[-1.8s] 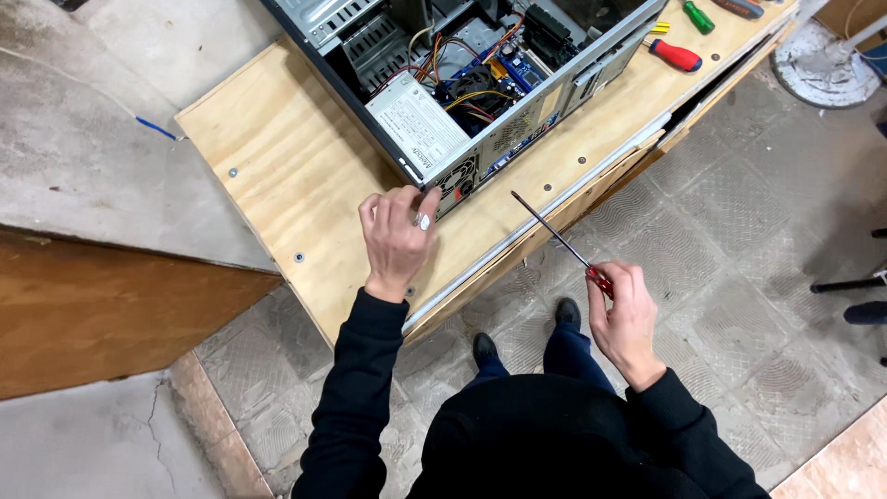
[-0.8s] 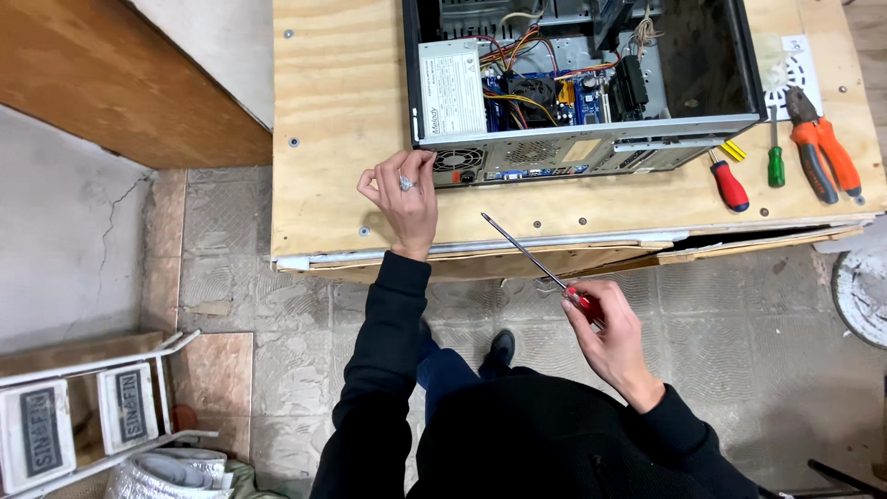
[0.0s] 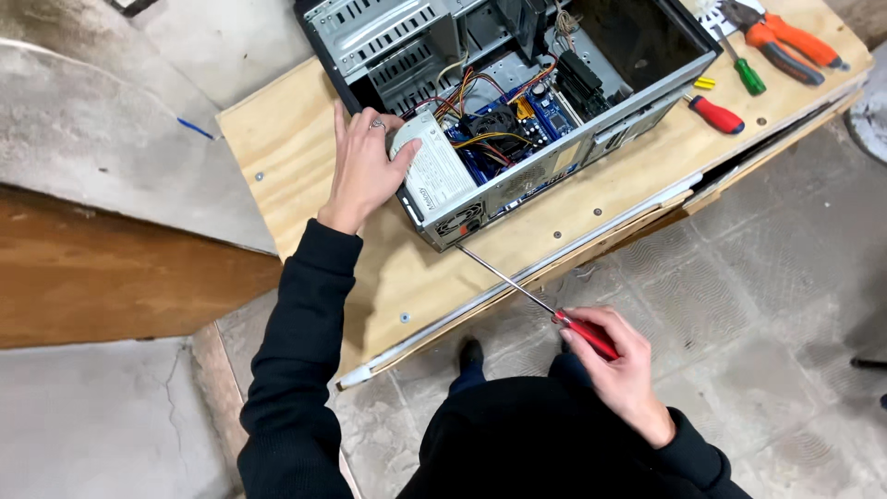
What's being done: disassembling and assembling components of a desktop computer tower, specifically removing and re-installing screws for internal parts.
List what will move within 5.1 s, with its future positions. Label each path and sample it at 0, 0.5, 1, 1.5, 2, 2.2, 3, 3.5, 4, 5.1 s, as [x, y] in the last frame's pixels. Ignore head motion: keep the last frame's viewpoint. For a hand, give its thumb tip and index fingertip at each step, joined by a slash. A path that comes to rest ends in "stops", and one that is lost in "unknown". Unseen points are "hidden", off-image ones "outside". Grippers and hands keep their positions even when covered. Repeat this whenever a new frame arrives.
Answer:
long screwdriver with red handle: [542, 304] [499, 309] [496, 314] [496, 310] [496, 304] [498, 303] [503, 292] [501, 291] [506, 299] [438, 239]
left hand: [417, 141]/[402, 129] [395, 124]/[403, 127] stops
right hand: [563, 333]/[569, 314] [512, 343]/[518, 327] [508, 346]/[516, 333] [510, 345]/[516, 333] [513, 333]/[510, 326] [504, 337]/[520, 321] [509, 329]/[538, 305] [508, 322]/[523, 297] [548, 303]/[544, 296] [447, 226]/[451, 219]

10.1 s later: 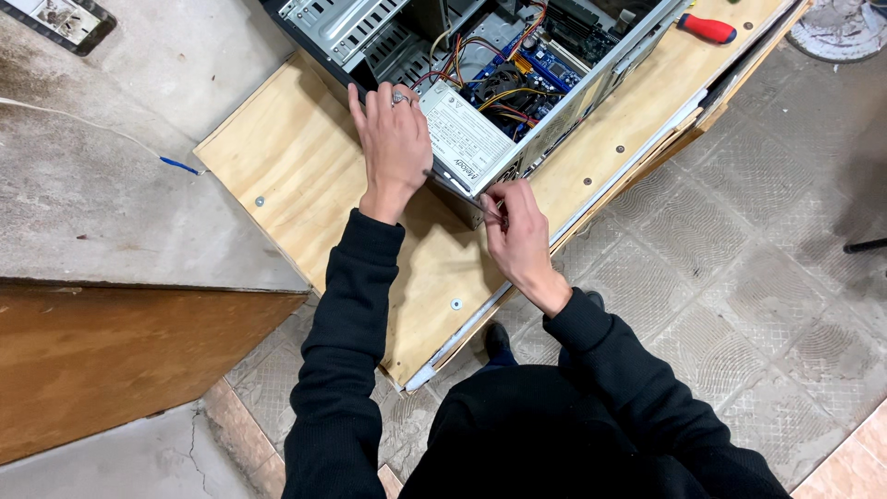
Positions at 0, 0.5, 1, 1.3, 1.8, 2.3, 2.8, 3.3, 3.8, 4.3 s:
long screwdriver with red handle: [474, 202] [475, 200] [470, 207] [473, 200] [473, 203] [467, 208] [469, 205] [463, 223] [468, 304] [442, 248]
left hand: [413, 104]/[415, 113] [412, 104]/[414, 113] [412, 106]/[414, 114] [412, 105]/[414, 112] [412, 106]/[415, 113] [411, 106]/[414, 115] [411, 106]/[415, 111] [412, 105]/[415, 108] [418, 104]/[419, 112] [425, 113]/[421, 95]
right hand: [489, 199]/[489, 199] [490, 201]/[488, 200] [487, 199]/[488, 195] [487, 201]/[487, 201] [489, 199]/[486, 202] [487, 199]/[489, 198] [487, 198]/[486, 200] [484, 202]/[489, 194] [481, 290]/[487, 286] [470, 244]/[462, 238]

